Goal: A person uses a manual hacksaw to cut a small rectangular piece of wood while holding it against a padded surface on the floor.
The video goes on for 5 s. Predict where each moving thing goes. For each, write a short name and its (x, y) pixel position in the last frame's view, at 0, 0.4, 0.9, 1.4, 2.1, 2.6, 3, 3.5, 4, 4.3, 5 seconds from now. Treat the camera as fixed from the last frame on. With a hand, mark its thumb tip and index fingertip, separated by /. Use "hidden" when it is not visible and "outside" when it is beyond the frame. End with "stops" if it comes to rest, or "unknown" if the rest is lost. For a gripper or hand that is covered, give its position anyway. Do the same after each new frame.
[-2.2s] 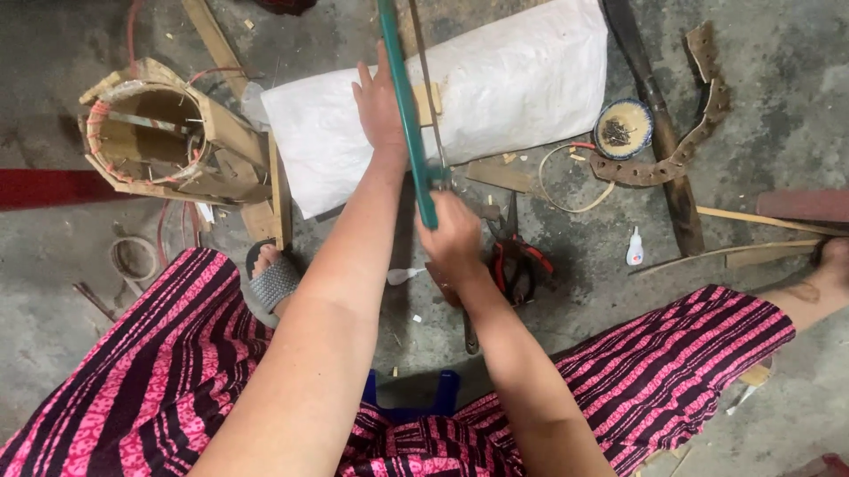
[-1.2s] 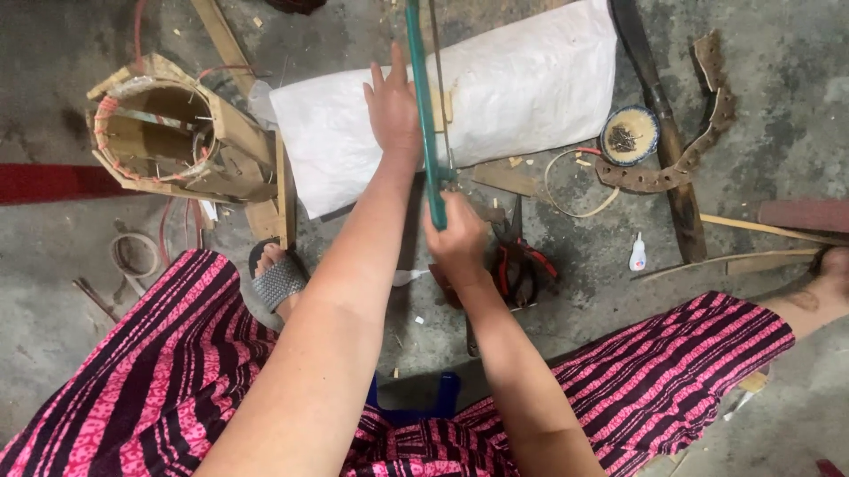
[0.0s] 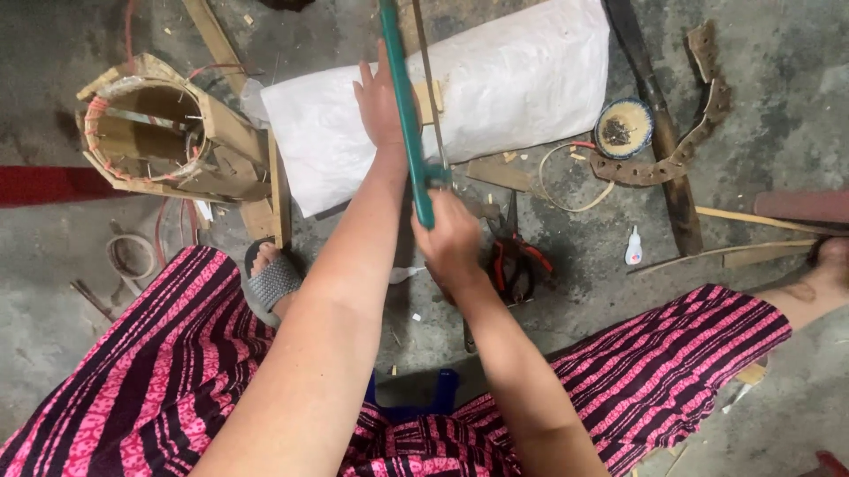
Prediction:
green-framed hacksaw: (406, 99) (412, 113) (411, 99) (412, 134) (424, 162) (424, 151) (413, 101) (405, 98) (411, 101) (422, 156) (411, 94)
left hand: (401, 84)/(383, 43) (409, 76)/(389, 44) (414, 70)/(389, 43) (402, 82)/(386, 36) (409, 74)/(387, 41) (407, 70)/(385, 38) (407, 71)/(383, 38) (397, 83)/(379, 40) (403, 77)/(381, 42) (405, 73)/(383, 39) (412, 74)/(385, 41)
right hand: (419, 204)/(422, 199) (429, 228)/(432, 224) (425, 204)/(428, 199) (429, 263)/(435, 247) (446, 303)/(449, 286) (441, 287)/(451, 276) (429, 218)/(432, 214) (424, 206)/(428, 204) (428, 207)/(432, 213) (440, 288)/(438, 270) (422, 199)/(426, 199)

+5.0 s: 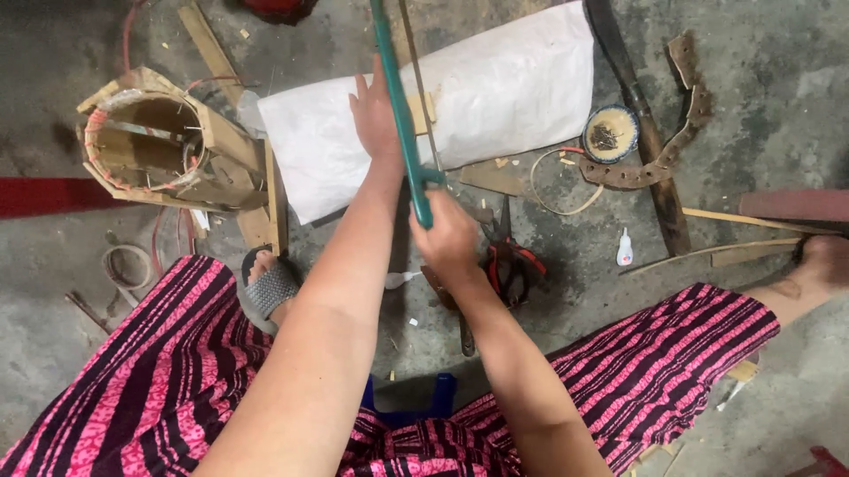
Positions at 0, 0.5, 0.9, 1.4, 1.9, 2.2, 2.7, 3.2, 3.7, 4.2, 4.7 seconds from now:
green-framed hacksaw: (401, 103) (424, 111) (481, 198) (660, 315) (571, 233) (528, 187) (509, 163) (565, 217) (565, 217) (565, 217) (531, 187)
small rectangular wood piece: (417, 114) (421, 120) (443, 192) (502, 235) (500, 279) (542, 329) (578, 383) (521, 290) (504, 278) (501, 278) (442, 200)
left hand: (405, 87)/(379, 56) (399, 100)/(386, 61) (422, 160)/(419, 151) (470, 259)/(487, 232) (449, 280)/(477, 258) (491, 335)/(513, 305) (555, 414)/(559, 354) (525, 336)/(565, 340) (487, 288)/(498, 245) (501, 288)/(502, 267) (429, 213)/(430, 193)
right hand: (416, 206)/(420, 206) (434, 215)/(440, 204) (479, 308)/(478, 303) (577, 391)/(559, 400) (520, 302)/(530, 302) (470, 283)/(488, 272) (456, 274)/(475, 256) (553, 259)/(519, 243) (525, 288)/(535, 256) (515, 291)/(519, 272) (494, 275)/(508, 253)

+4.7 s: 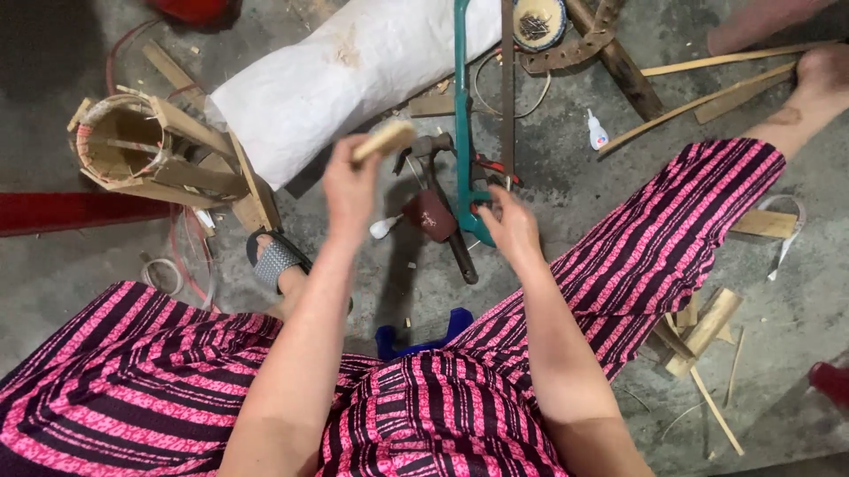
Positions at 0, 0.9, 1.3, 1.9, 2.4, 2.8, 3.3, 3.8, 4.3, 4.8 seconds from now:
green-framed hacksaw: (472, 111) (497, 92) (493, 99) (474, 15) (330, 46) (322, 46) (332, 61) (332, 74) (307, 32) (302, 43)
small rectangular wood piece: (383, 142) (375, 75) (371, 65) (377, 82) (377, 85) (383, 82) (379, 80) (383, 82) (381, 84) (393, 85)
left hand: (377, 156)/(371, 138) (379, 101)/(373, 85) (372, 71)/(360, 59) (350, 71)/(338, 58) (353, 80)/(332, 58) (351, 78)/(336, 56) (347, 76)/(337, 58) (351, 77)/(339, 63) (356, 83)/(338, 62) (365, 83)/(347, 65)
right hand: (480, 212)/(491, 190) (499, 232)/(509, 211) (509, 230)/(520, 212) (504, 185)/(498, 181) (401, 154)/(405, 150) (397, 158)/(398, 152) (401, 169)/(409, 164) (408, 188)/(411, 185) (376, 130)/(378, 120) (372, 130)/(375, 123)

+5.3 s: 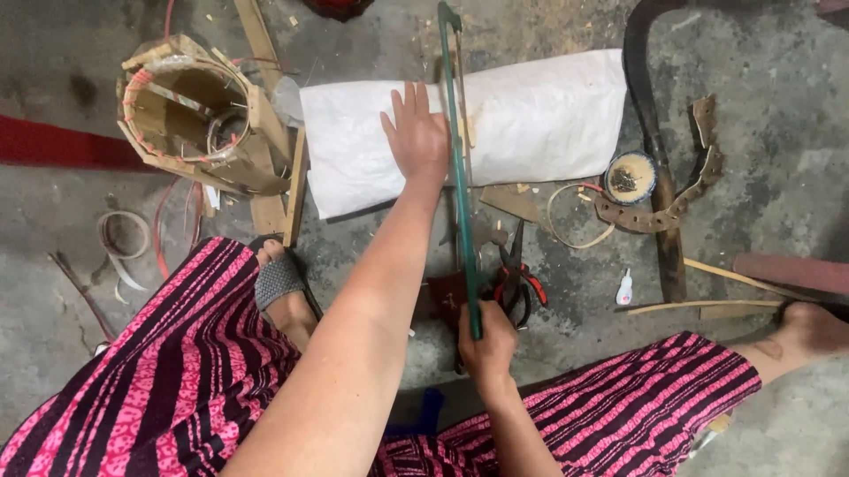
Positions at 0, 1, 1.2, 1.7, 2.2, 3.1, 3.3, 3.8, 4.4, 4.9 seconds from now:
green-framed hacksaw: (459, 172) (456, 158) (455, 142) (461, 165) (463, 113) (455, 164) (466, 199) (453, 127) (447, 120) (447, 121)
right hand: (466, 310)/(470, 307) (463, 284)/(468, 277) (464, 265)/(472, 258) (469, 297)/(474, 289) (459, 221)/(464, 214) (455, 298)/(458, 287) (469, 343)/(475, 340) (454, 242)/(462, 232) (455, 221)/(459, 222) (453, 223)/(455, 221)

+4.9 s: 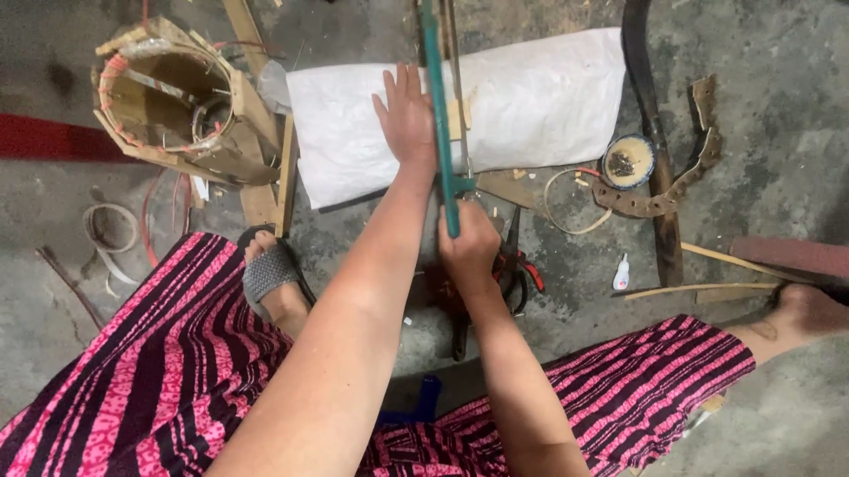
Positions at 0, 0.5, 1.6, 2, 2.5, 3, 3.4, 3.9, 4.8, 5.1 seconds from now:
green-framed hacksaw: (439, 106) (446, 98) (447, 94) (445, 113) (453, 138) (456, 171) (456, 178) (452, 175) (452, 159) (443, 117)
right hand: (447, 212)/(450, 210) (459, 202)/(468, 203) (448, 188)/(458, 175) (449, 218)/(456, 201) (459, 256)/(467, 240) (464, 304)/(468, 291) (464, 312)/(471, 298) (462, 308)/(469, 296) (464, 285)/(468, 275) (451, 226)/(457, 214)

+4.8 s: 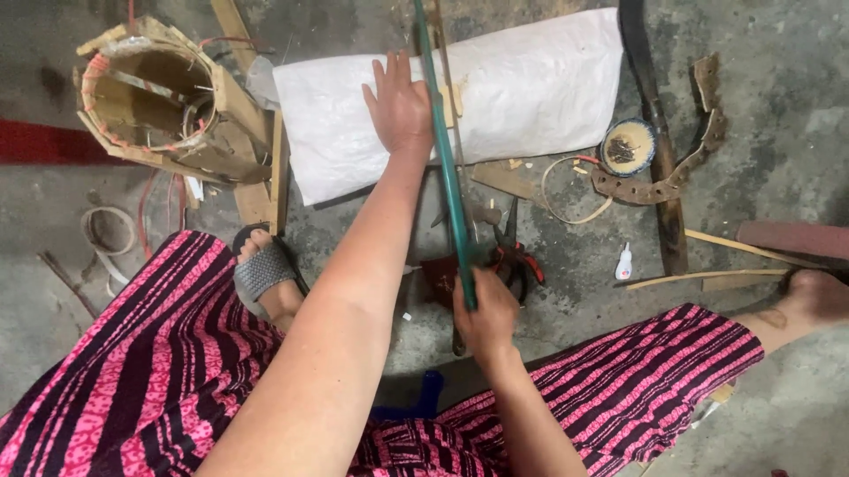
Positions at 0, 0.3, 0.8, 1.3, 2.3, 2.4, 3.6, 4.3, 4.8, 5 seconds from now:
green-framed hacksaw: (444, 152) (432, 110) (433, 102) (443, 158) (441, 104) (434, 106) (503, 181) (607, 251) (633, 256) (621, 242)
small rectangular wood piece: (447, 103) (444, 104) (445, 102) (445, 97) (441, 107) (440, 109) (467, 194) (495, 250) stops
left hand: (414, 84)/(403, 55) (415, 78)/(401, 55) (413, 80)/(401, 53) (410, 80)/(399, 52) (409, 90)/(399, 56) (411, 88)/(400, 56) (452, 164)/(459, 140) (478, 251)/(488, 223) (476, 256)/(473, 221) (474, 255)/(483, 227)
right hand: (461, 281)/(465, 270) (445, 221)/(451, 209) (448, 215)/(452, 208) (461, 291)/(463, 280) (441, 214)/(447, 202) (438, 214)/(442, 204) (488, 308)/(485, 300) (547, 347)/(544, 339) (557, 339)/(552, 330) (549, 333)/(544, 325)

